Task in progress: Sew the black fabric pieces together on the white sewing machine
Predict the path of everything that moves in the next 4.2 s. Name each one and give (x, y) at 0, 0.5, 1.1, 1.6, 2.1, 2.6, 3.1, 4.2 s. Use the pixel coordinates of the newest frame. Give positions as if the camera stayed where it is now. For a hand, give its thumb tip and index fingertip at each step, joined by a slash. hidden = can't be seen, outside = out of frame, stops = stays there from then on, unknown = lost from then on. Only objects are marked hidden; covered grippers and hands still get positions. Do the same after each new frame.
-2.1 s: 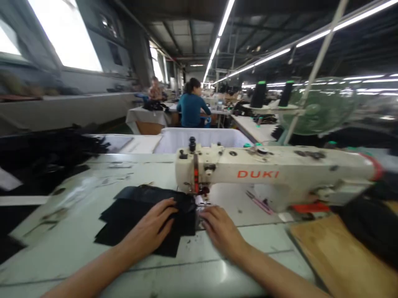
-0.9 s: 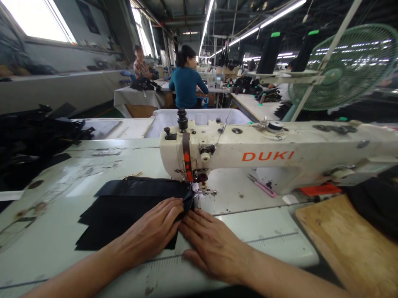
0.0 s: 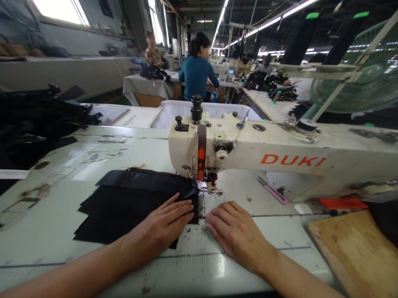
left hand: (184, 222)/(197, 216) (187, 220)/(196, 215) (184, 224)/(196, 222) (185, 225)/(196, 223) (184, 229)/(196, 224) (185, 232)/(197, 225) (176, 237)/(193, 225) (173, 234)/(194, 224)
right hand: (209, 226)/(207, 224) (210, 222)/(203, 215) (198, 206)/(198, 207) (199, 208)/(199, 208) (199, 208)/(199, 209) (206, 204)/(204, 203) (209, 203)/(192, 196) (203, 203)/(191, 196)

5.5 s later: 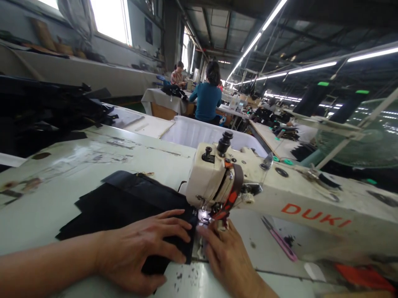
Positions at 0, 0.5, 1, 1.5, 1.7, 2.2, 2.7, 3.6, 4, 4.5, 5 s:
black fabric panel with zipper: (132, 210) (131, 211) (134, 205) (138, 199) (138, 199) (140, 193) (141, 191) (142, 189) (140, 189) (140, 188) (136, 216)
left hand: (157, 275)/(187, 266) (158, 272)/(185, 267) (158, 263)/(187, 256) (166, 248)/(193, 241) (168, 252)/(195, 243) (170, 243)/(197, 235) (180, 228)/(196, 225) (191, 215)/(191, 221) (193, 213)/(194, 220) (194, 216)/(194, 222) (153, 220)/(161, 190)
right hand: (210, 241)/(197, 229) (210, 238)/(195, 224) (213, 237)/(197, 225) (210, 245)/(194, 236) (205, 248)/(191, 232) (205, 246)/(191, 227) (217, 235)/(205, 234) (209, 239)/(195, 222) (216, 224)/(208, 218) (217, 220)/(210, 208) (217, 222)/(208, 215)

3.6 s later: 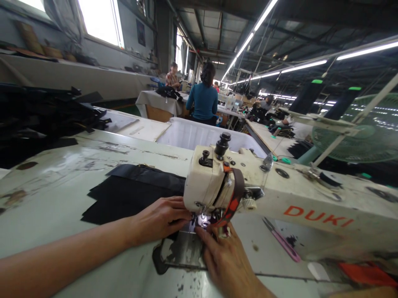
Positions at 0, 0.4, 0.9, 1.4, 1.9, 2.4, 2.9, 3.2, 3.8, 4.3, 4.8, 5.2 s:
black fabric panel with zipper: (138, 195) (135, 196) (135, 195) (133, 225) outside (165, 262) (173, 267) (169, 262) (164, 267) (154, 276) (151, 273) (152, 271)
left hand: (190, 220)/(191, 226) (192, 218)/(194, 225) (193, 221)/(194, 227) (151, 227)/(158, 195) (177, 269)/(184, 260) (187, 251)/(195, 259) (176, 243)/(186, 245) (183, 260)/(197, 249) (184, 247)/(194, 245) (181, 248)/(194, 243) (183, 250)/(193, 247) (184, 248)/(187, 249)
right hand: (210, 244)/(195, 228) (216, 228)/(208, 221) (218, 224)/(210, 211) (218, 226)/(209, 219) (218, 251)/(211, 255) (217, 257)/(206, 253) (193, 269)/(188, 256) (190, 268)/(187, 248) (176, 274)/(177, 253) (183, 272)/(183, 257) (172, 280)/(169, 272) (172, 286)/(170, 271)

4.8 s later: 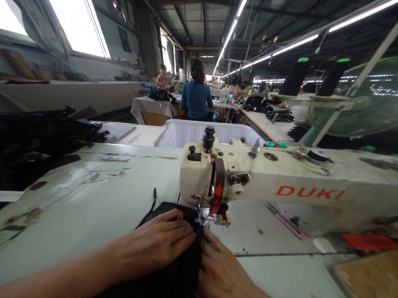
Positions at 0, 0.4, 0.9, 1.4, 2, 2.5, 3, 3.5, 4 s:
black fabric panel with zipper: (163, 267) (164, 264) (166, 259) (166, 257) (166, 257) (165, 256) (169, 259) (170, 261) (171, 258)
left hand: (188, 242)/(199, 239) (190, 240)/(194, 241) (191, 235)/(200, 232) (190, 233)/(204, 232) (188, 235)/(201, 231) (189, 240)/(199, 237) (193, 230)/(201, 226) (193, 224)/(201, 223) (195, 224)/(201, 223)
right hand: (184, 271)/(180, 264) (184, 276)/(182, 263) (188, 266)/(185, 266) (187, 266)/(186, 263) (187, 266)/(183, 258) (211, 244)/(200, 231) (214, 231)/(200, 218) (214, 234)/(200, 220) (216, 237)/(200, 220)

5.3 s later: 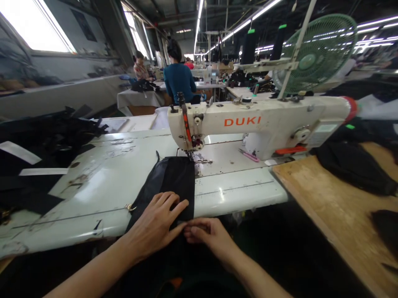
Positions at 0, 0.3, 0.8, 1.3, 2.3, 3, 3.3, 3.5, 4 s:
left hand: (181, 221)/(186, 206) (175, 222)/(184, 214) (175, 212)/(184, 209) (178, 210)/(182, 211) (180, 217)/(190, 214) (181, 220)/(191, 218) (181, 222)/(191, 218) (181, 224)/(192, 219) (182, 219)/(191, 215)
right hand: (189, 228)/(185, 226) (184, 225)/(180, 224) (178, 212)/(175, 211) (183, 210)/(177, 218) (189, 212)/(184, 218) (184, 215)/(182, 222) (184, 216)/(182, 223) (183, 217)/(182, 225) (197, 215)/(194, 215)

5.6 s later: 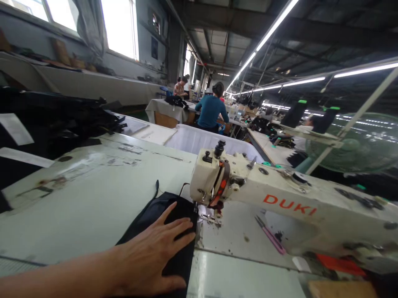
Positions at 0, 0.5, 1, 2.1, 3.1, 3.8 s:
black fabric panel with zipper: (160, 244) (158, 232) (162, 219) (172, 194) (168, 194) (141, 231)
left hand: (184, 287)/(199, 237) (178, 261)/(198, 224) (179, 246)/(197, 221) (190, 224)/(193, 227) (181, 199)/(190, 191) (181, 247)/(186, 246)

